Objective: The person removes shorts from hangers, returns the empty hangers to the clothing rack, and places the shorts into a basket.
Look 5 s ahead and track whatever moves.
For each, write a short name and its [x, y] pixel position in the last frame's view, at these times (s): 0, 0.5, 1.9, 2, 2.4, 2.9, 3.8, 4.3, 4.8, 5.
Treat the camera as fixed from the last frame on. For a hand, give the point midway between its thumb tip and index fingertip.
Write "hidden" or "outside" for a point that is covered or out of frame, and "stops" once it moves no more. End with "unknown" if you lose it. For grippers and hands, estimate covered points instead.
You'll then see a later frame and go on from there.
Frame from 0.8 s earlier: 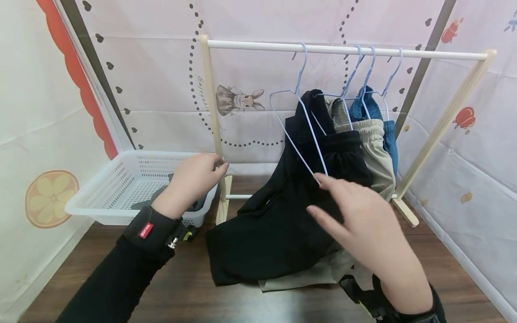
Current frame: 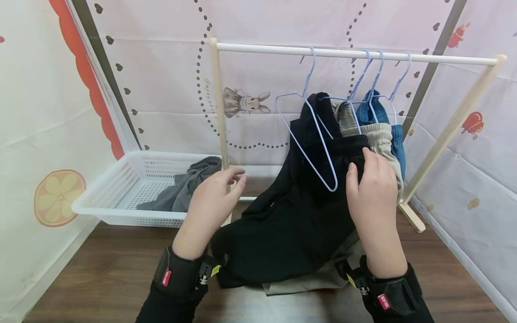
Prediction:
black shorts: [305, 208] [305, 208] [309, 203] [308, 204] [306, 211] [304, 220] [295, 228] stops
light blue wire hanger: [350, 108] [349, 107] [344, 101] [344, 104] [334, 123] [329, 137] [304, 162] [291, 176] [286, 183] [285, 184]
left hand: [236, 175] [236, 181] [231, 179] [230, 179] [223, 176] [217, 175] [212, 174] stops
right hand: [347, 156] [351, 158] [357, 164] [360, 169] [357, 180] [350, 181] [328, 192] [323, 199] [320, 204] [319, 205]

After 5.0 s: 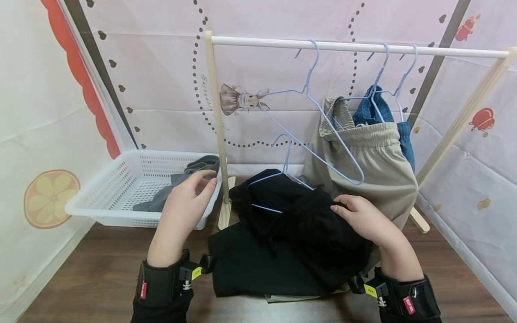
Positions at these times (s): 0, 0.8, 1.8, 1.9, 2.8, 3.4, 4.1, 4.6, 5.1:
black shorts: [292, 235] [292, 234] [292, 234] [290, 234] [279, 235] [277, 235] [280, 238] stops
light blue wire hanger: [284, 185] [288, 173] [282, 175] [279, 174] [283, 182] [280, 186] [289, 184] [299, 173] [292, 178]
left hand: [206, 174] [209, 176] [198, 170] [195, 171] [202, 171] [199, 176] [187, 169] [209, 173] [200, 168]
right hand: [319, 206] [332, 202] [339, 204] [335, 204] [307, 192] [297, 195] [308, 189] [316, 185] [310, 187]

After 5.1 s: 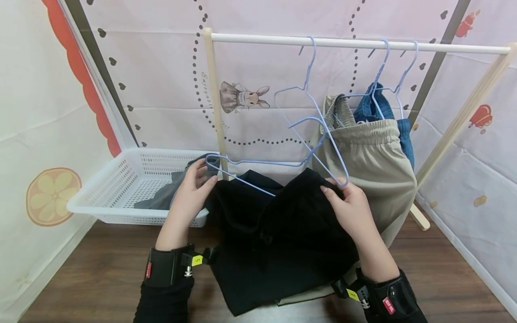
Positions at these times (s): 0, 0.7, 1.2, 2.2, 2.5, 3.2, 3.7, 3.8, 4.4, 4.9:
light blue wire hanger: [292, 176] [283, 186] [277, 184] [243, 173] [234, 168] [220, 159] [233, 170] [237, 171] [254, 174] [260, 178]
left hand: [201, 166] [215, 185] [204, 182] [167, 177] [156, 176] [140, 174] [153, 177] [156, 177] [174, 176] [176, 176]
right hand: [311, 184] [304, 190] [304, 190] [311, 188] [314, 187] [314, 193] [302, 189] [300, 190] [309, 197] [329, 202]

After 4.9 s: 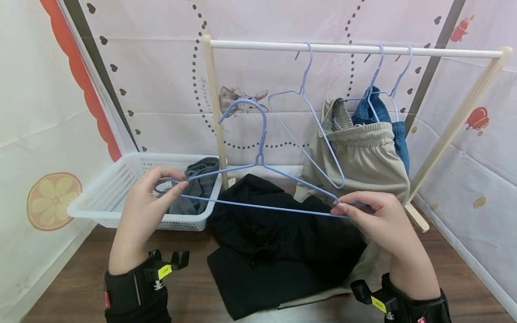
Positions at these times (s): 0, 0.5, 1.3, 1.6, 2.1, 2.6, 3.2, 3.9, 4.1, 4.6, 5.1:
light blue wire hanger: [258, 181] [312, 148] [404, 116] [415, 118] [418, 119] [381, 110] [352, 102] [334, 111] [332, 118] [334, 120] [337, 123]
left hand: [176, 179] [168, 166] [178, 170] [178, 170] [191, 172] [208, 174] [211, 174] [217, 177] [223, 178] [218, 177] [210, 179]
right hand: [328, 204] [376, 192] [451, 181] [462, 181] [465, 182] [421, 165] [379, 152] [357, 153] [354, 154] [350, 159] [348, 158]

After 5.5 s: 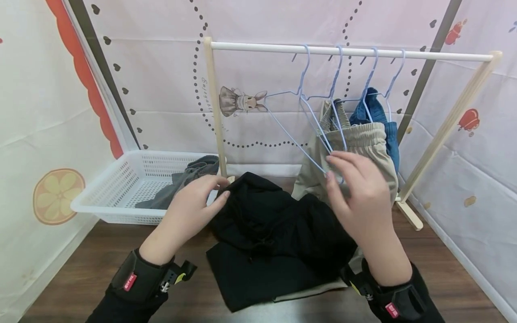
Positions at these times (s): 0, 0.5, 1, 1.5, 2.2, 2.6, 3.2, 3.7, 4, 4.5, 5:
black shorts: [276, 240] [276, 240] [273, 240] [274, 237] [273, 229] [275, 227] [273, 217] [269, 204] [266, 212] [269, 221] [272, 222]
left hand: [219, 189] [239, 217] [240, 254] [242, 252] [246, 227] [243, 205] [237, 172] [227, 159] [228, 172] [248, 183] [266, 216]
right hand: [316, 165] [267, 211] [268, 228] [271, 235] [273, 231] [277, 219] [278, 205] [279, 195] [278, 201] [278, 205] [279, 209]

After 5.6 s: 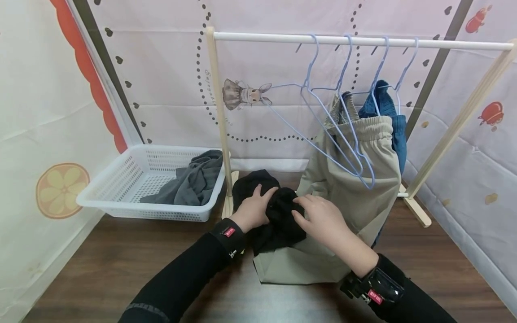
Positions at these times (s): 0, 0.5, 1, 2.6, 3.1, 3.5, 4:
black shorts: [273, 214] [269, 211] [264, 198] hidden hidden [157, 164] [163, 172]
left hand: [264, 201] [254, 191] [245, 173] unknown

